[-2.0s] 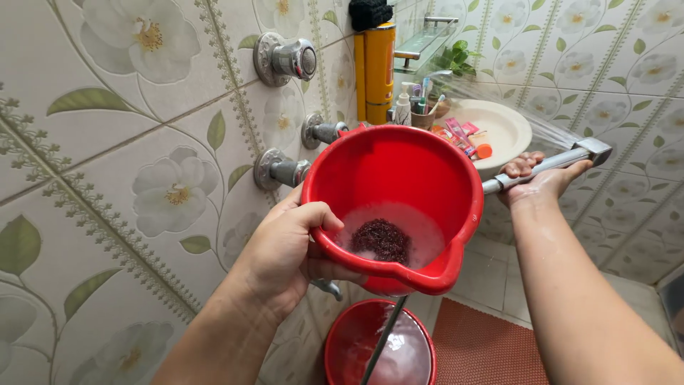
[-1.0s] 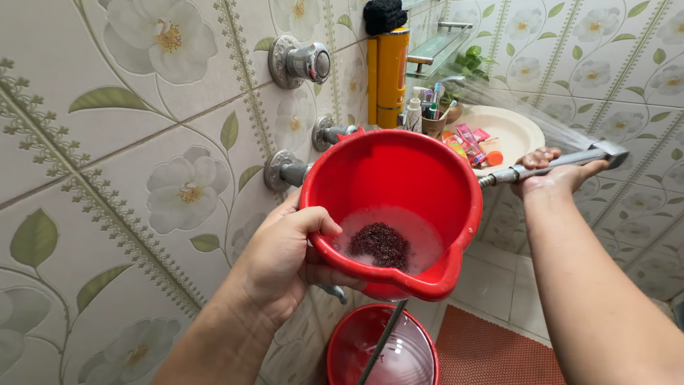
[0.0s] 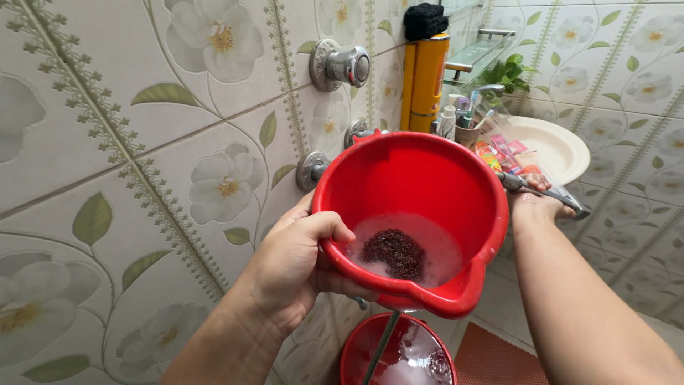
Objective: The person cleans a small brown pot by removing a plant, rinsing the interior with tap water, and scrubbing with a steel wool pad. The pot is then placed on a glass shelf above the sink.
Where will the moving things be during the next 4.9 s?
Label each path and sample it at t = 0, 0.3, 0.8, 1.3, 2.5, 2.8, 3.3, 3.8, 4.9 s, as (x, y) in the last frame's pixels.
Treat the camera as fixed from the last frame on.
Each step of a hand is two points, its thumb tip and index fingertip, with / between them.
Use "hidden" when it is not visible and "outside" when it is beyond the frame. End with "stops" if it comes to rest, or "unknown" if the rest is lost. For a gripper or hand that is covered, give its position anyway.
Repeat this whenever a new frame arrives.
red plastic mug: (409, 219) (404, 219) (407, 222) (405, 228) (455, 212) (453, 213) (454, 217) (453, 223) (451, 230)
steel wool pad: (393, 253) (388, 253) (389, 255) (389, 258) (432, 242) (430, 243) (431, 247) (430, 252) (428, 259)
chrome hand sprayer: (546, 194) (559, 179) (576, 175) (607, 136) (594, 52) (562, 54) (541, 58) (541, 70) (555, 69)
left hand: (342, 233)/(356, 189) (337, 232)/(351, 187) (341, 234)/(354, 190) (345, 238)/(358, 190) (389, 220)/(406, 170) (391, 219)/(406, 178) (392, 222)/(410, 184) (390, 227)/(407, 183) (390, 234)/(405, 203)
right hand: (581, 212)/(547, 190) (598, 207)/(563, 177) (623, 203)/(582, 170) (680, 125)/(598, 141) (659, 11)/(569, 76) (616, 6)/(550, 77) (577, 10)/(533, 81) (570, 3)/(536, 76) (610, 4)/(552, 64)

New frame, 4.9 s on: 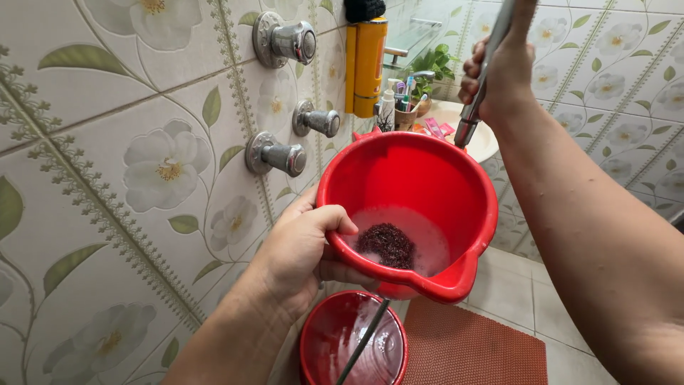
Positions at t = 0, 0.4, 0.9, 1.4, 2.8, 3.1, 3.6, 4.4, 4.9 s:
red plastic mug: (406, 214) (406, 215) (403, 214) (403, 216) outside (256, 370) (289, 341) (310, 353) (315, 337)
steel wool pad: (386, 245) (386, 246) (383, 245) (384, 249) outside outside (308, 367) (324, 368) (328, 351)
chrome hand sprayer: (488, 59) (509, 60) (515, 67) (521, 55) (251, 256) (250, 247) (231, 249) (247, 289) (252, 277)
left hand: (348, 223)/(360, 191) (347, 225)/(359, 195) (343, 224)/(354, 195) (344, 229)/(356, 185) outside outside outside outside outside
right hand: outside/(486, 54) outside/(512, 46) (568, 11)/(511, 72) (599, 8)/(529, 52) (264, 314)/(246, 307) (263, 288)/(247, 287) (242, 290)/(234, 304) (277, 335)/(274, 346) (270, 321)/(265, 330)

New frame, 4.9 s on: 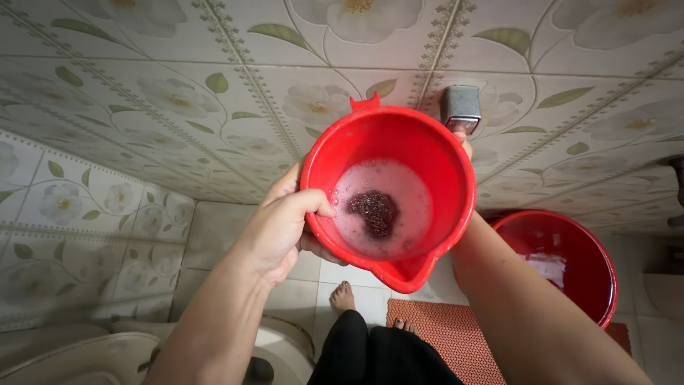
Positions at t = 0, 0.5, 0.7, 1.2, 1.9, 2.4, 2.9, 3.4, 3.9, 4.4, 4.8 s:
red plastic mug: (387, 195) (348, 195) (332, 186) (394, 207) (560, 270) (650, 329) outside outside outside outside outside
steel wool pad: (373, 212) (338, 207) (320, 198) (367, 205) (479, 245) (523, 278) (593, 287) (655, 288) (660, 289) outside outside
chrome hand sprayer: (461, 111) (420, 111) (420, 111) hidden hidden hidden hidden hidden hidden hidden hidden
left hand: (327, 204)/(341, 161) (296, 178)/(327, 149) (286, 157)/(331, 134) (349, 155)/(415, 140) (506, 229)/(560, 193) (600, 289)/(643, 259) (683, 313)/outside outside outside outside outside
right hand: (410, 146)/(402, 144) (396, 169)/(395, 166) (415, 134)/(415, 136) (534, 193)/(532, 191) (469, 275)/(481, 219) (526, 306)/(520, 280) (601, 320)/(582, 287) (663, 304)/(642, 282) (659, 318)/(643, 297) outside outside

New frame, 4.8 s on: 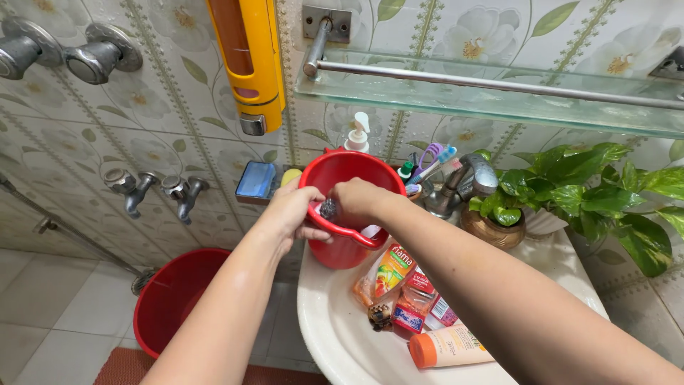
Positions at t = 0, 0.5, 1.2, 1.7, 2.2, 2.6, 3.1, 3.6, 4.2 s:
steel wool pad: (328, 210) (333, 217) (350, 232) stops
small brown pot: (493, 226) (493, 226) (493, 226) (493, 226) (467, 222) (460, 230) (447, 244) (423, 284) (416, 301)
small leafy plant cutting: (498, 205) (498, 205) (498, 205) (498, 205) (498, 205) (472, 195) (466, 211) (428, 243) (421, 258)
left hand: (319, 193)/(324, 182) (326, 188)/(319, 184) (328, 208)/(308, 197) (305, 201)/(263, 199) (386, 271)/(376, 278) (471, 210)/(473, 221) (468, 227)/(447, 211) (430, 258)/(423, 252) (421, 275)/(418, 280)
right hand: (331, 226)/(335, 209) (350, 229)/(327, 212) (376, 175)/(370, 167) (479, 215)/(478, 220) (488, 225)/(484, 230) (491, 217)/(482, 232) (486, 230)/(490, 238) (465, 183)/(463, 184) (466, 186)/(457, 171)

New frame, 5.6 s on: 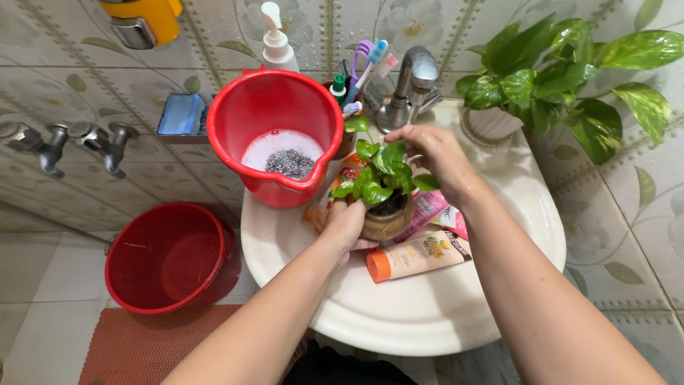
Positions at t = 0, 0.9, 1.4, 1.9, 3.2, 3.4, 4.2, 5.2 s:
small brown pot: (386, 216) (388, 199) (377, 197) (373, 200) (388, 184) (393, 176) (395, 178) (414, 169)
small leafy plant cutting: (379, 174) (411, 146) (463, 159) (436, 198) (444, 232) stops
left hand: (374, 192)/(361, 190) (382, 174)/(359, 166) (373, 182)/(354, 169) (371, 194)/(351, 173) (387, 168)/(363, 154) (389, 163)/(369, 148) (389, 164)/(375, 154) (394, 145)/(392, 147)
right hand: (398, 139)/(387, 138) (408, 162)/(406, 153) (478, 160)/(479, 162) (439, 193)/(437, 198) (404, 131)/(397, 128) (395, 123)/(393, 126) (401, 192)/(414, 143) (415, 199)/(434, 139)

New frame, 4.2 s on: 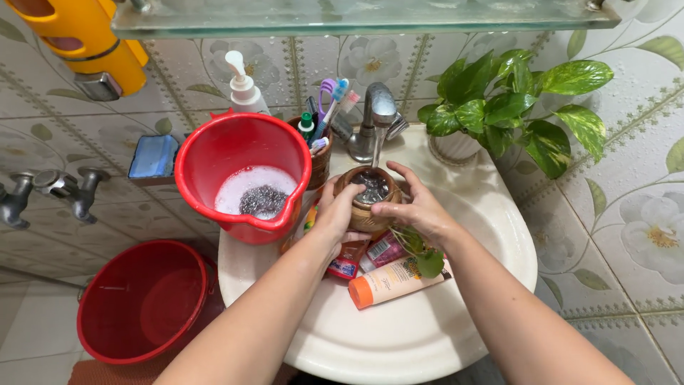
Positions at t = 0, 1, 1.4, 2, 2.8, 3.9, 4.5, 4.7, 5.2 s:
small brown pot: (369, 199) (386, 189) (375, 195) (370, 193) (388, 189) (400, 181) (410, 175) (416, 174) (416, 164)
left hand: (362, 186)/(349, 176) (365, 167)/(365, 168) (356, 173)/(352, 171) (350, 173)/(344, 170) (352, 166)/(378, 178) (362, 168)/(387, 171) (373, 164)/(405, 163) (370, 164)/(401, 165) (377, 158)/(402, 157)
right hand: (375, 212)/(385, 164) (388, 219)/(403, 159) (410, 191)/(406, 180) (425, 200)/(428, 177) (391, 182)/(400, 159) (391, 189)/(412, 142) (402, 192)/(422, 136) (405, 193)/(429, 132) (403, 188)/(426, 122)

